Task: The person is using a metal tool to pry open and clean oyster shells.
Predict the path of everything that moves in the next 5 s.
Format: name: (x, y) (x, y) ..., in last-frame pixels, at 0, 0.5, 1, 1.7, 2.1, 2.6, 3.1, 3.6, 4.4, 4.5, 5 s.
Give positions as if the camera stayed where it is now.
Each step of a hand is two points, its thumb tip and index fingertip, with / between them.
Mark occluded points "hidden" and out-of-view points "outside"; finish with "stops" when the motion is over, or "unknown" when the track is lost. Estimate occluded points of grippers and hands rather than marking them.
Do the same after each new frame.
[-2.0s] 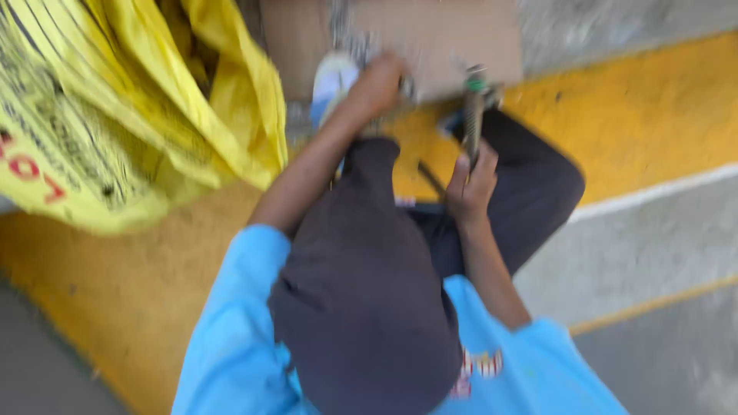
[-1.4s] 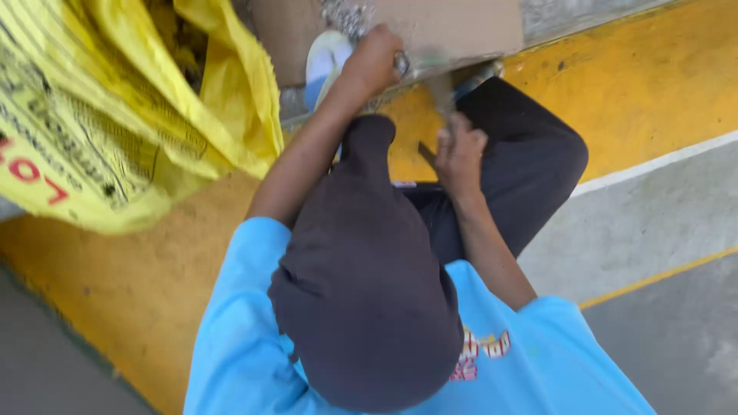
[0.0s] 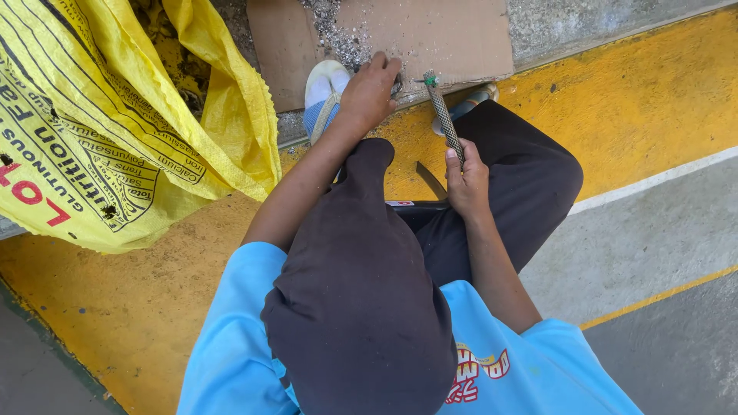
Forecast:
metal rebar pick hammer with green band: (445, 120) (432, 120) (444, 105) (438, 115) (448, 108) (432, 123) (428, 106) (439, 93) (434, 114) (471, 113) (436, 124)
oyster shell: (395, 83) (399, 80) (398, 78) (397, 75) (397, 82) (396, 85) (398, 67) (398, 48) (393, 78) (396, 88) (393, 92)
left hand: (391, 103)/(393, 63) (397, 101)/(403, 53) (387, 95)/(400, 68) (393, 89)/(404, 68) (393, 86)/(401, 62) (391, 86)/(404, 64) (388, 97)/(400, 82) (392, 81)/(401, 65) (389, 91)/(397, 69) stops
right hand: (449, 150)/(449, 142) (441, 146)/(441, 141) (449, 142)/(447, 137) (452, 149)/(450, 137) (459, 138)/(456, 126) (452, 146)/(451, 142) (456, 148)/(456, 136) (451, 144)/(447, 135) (448, 147)/(446, 140) (462, 147)/(456, 138) (450, 143)/(448, 133)

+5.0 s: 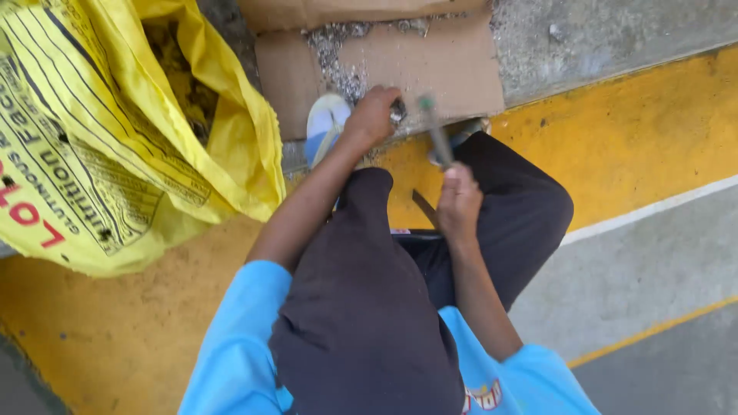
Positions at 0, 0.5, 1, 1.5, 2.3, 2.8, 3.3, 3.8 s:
metal rebar pick hammer with green band: (439, 142) (428, 130) (428, 122) (463, 119) (466, 131) (425, 140) (433, 135) (425, 135)
oyster shell: (397, 111) (396, 88) (398, 75) (397, 73) (396, 106) (395, 106) (394, 109) (395, 102)
left hand: (393, 108)/(401, 87) (392, 109)/(402, 91) (392, 108)/(397, 91) (388, 137)/(396, 124) (388, 109)/(392, 84) (392, 114)/(396, 94) (388, 105)/(393, 93) (391, 105)/(392, 97)
right hand: (452, 160)/(451, 151) (450, 154)/(447, 152) (452, 161)/(449, 154) (447, 165)/(448, 160) (458, 164)/(452, 158) (438, 159)/(434, 160) (443, 160)/(439, 154) (444, 160)/(442, 157)

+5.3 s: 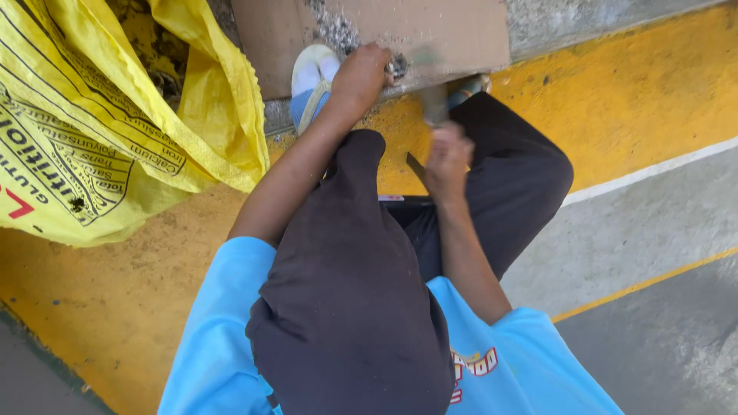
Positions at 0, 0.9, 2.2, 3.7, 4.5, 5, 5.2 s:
metal rebar pick hammer with green band: (435, 103) (499, 83) (426, 113) (668, 35) (535, 81) (480, 96) (461, 103)
oyster shell: (394, 67) (395, 54) (396, 86) (398, 74) (409, 81) (415, 70) (413, 72)
left hand: (390, 81)/(386, 66) (389, 75)/(388, 69) (384, 56)/(389, 50) (397, 93)/(386, 75) (409, 101)/(397, 76) (412, 91)/(401, 71) (409, 92)/(406, 69)
right hand: (439, 137)/(438, 134) (489, 124)/(473, 115) (437, 137)/(431, 131) (633, 58)/(631, 48) (535, 107)/(543, 99) (495, 133)/(479, 139) (468, 132)/(462, 132)

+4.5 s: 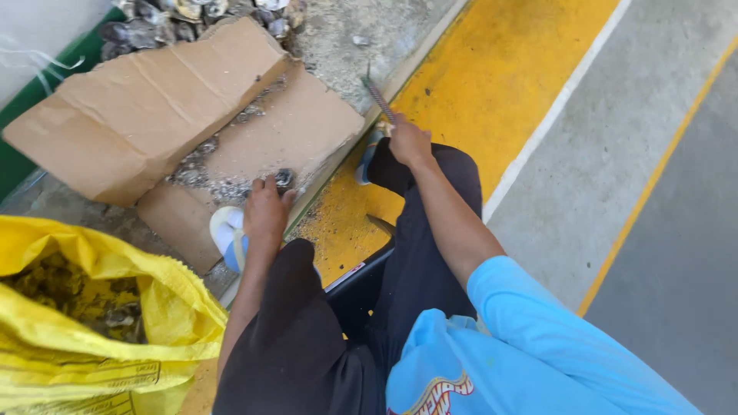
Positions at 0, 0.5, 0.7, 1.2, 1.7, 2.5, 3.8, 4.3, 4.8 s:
metal rebar pick hammer with green band: (382, 101) (328, 159) (317, 175) (313, 176) (321, 155) (322, 195) (316, 189) (330, 130) (351, 141)
oyster shell: (284, 179) (281, 169) (279, 173) (280, 172) (280, 171) (302, 187) (287, 165) (274, 140) (258, 159)
left hand: (294, 192)/(273, 182) (290, 184)/(273, 177) (287, 188)/(273, 174) (286, 188)/(273, 175) (283, 194)/(274, 183) (295, 186)/(288, 176) (296, 203)/(290, 190) (299, 200)/(292, 189) (261, 169)/(274, 175)
right hand: (397, 118)/(400, 108) (359, 175)/(355, 186) (336, 191)/(338, 190) (333, 194)/(332, 186) (338, 180)/(334, 173) (333, 197)/(330, 189) (343, 206)/(343, 204) (336, 186)/(330, 177) (371, 166)/(359, 173)

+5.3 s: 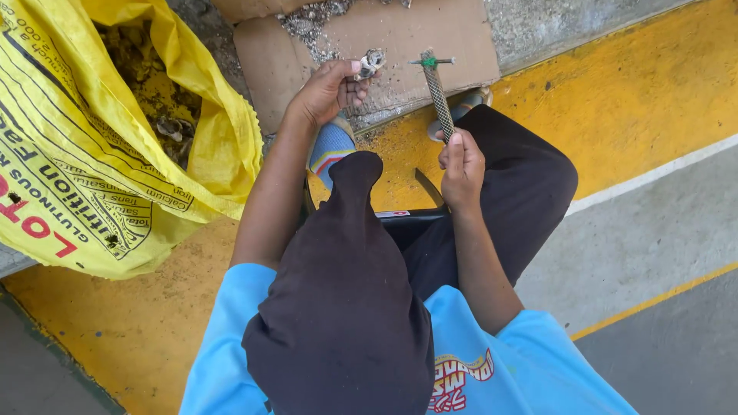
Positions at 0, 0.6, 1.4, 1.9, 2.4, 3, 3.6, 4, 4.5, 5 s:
metal rebar pick hammer with green band: (439, 99) (415, 108) (427, 116) (410, 124) (436, 107) (559, 47) (587, 43) (526, 66) (522, 67) (523, 72)
oyster shell: (369, 63) (374, 78) (381, 101) (382, 99) (383, 93) (372, 102) (377, 105) (375, 97) (374, 109) (375, 109)
left hand: (357, 66)/(374, 76) (369, 86)/(377, 74) (375, 118)/(377, 94) (378, 117)/(372, 101) (371, 106)/(380, 86) (366, 113)/(376, 83) (380, 120)/(379, 96) (385, 109)/(369, 88) (363, 117)/(393, 96) (381, 128)/(382, 92)
right hand: (458, 138)/(440, 138) (430, 139)/(421, 139) (440, 142)/(435, 144) (423, 146)/(420, 153) (449, 132)/(440, 137) (560, 79)/(566, 69) (560, 74)/(569, 60) (539, 91)/(540, 85) (517, 93)/(515, 99) (536, 86)/(524, 90)

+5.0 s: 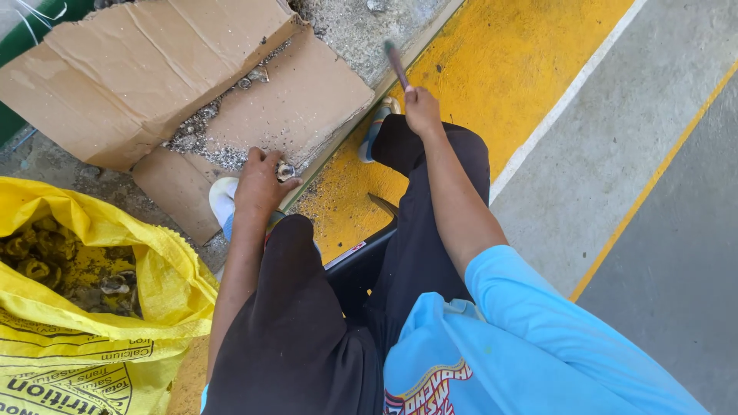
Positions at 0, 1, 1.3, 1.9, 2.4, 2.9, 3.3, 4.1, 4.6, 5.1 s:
metal rebar pick hammer with green band: (400, 71) (386, 75) (356, 123) (329, 162) (323, 163) (338, 149) (323, 175) (327, 171) (377, 114) (331, 154)
oyster shell: (284, 172) (290, 164) (292, 161) (286, 157) (286, 160) (284, 156) (289, 160) (287, 157) (242, 138) (283, 152)
left hand: (297, 185)/(282, 155) (296, 179)/(283, 147) (292, 178)/(284, 149) (289, 173)/(281, 154) (287, 172)/(276, 158) (288, 168)/(276, 159) (287, 168)/(277, 159) (290, 175)/(280, 164) (234, 153)/(256, 145) (292, 164)/(280, 148)
right hand: (417, 78)/(411, 85) (402, 100)/(391, 114) (381, 152)/(372, 164) (354, 188)/(353, 175) (349, 182)/(348, 170) (355, 180)/(353, 163) (346, 191)/(342, 176) (351, 184)/(352, 170) (400, 149)/(384, 143) (357, 172)/(353, 166)

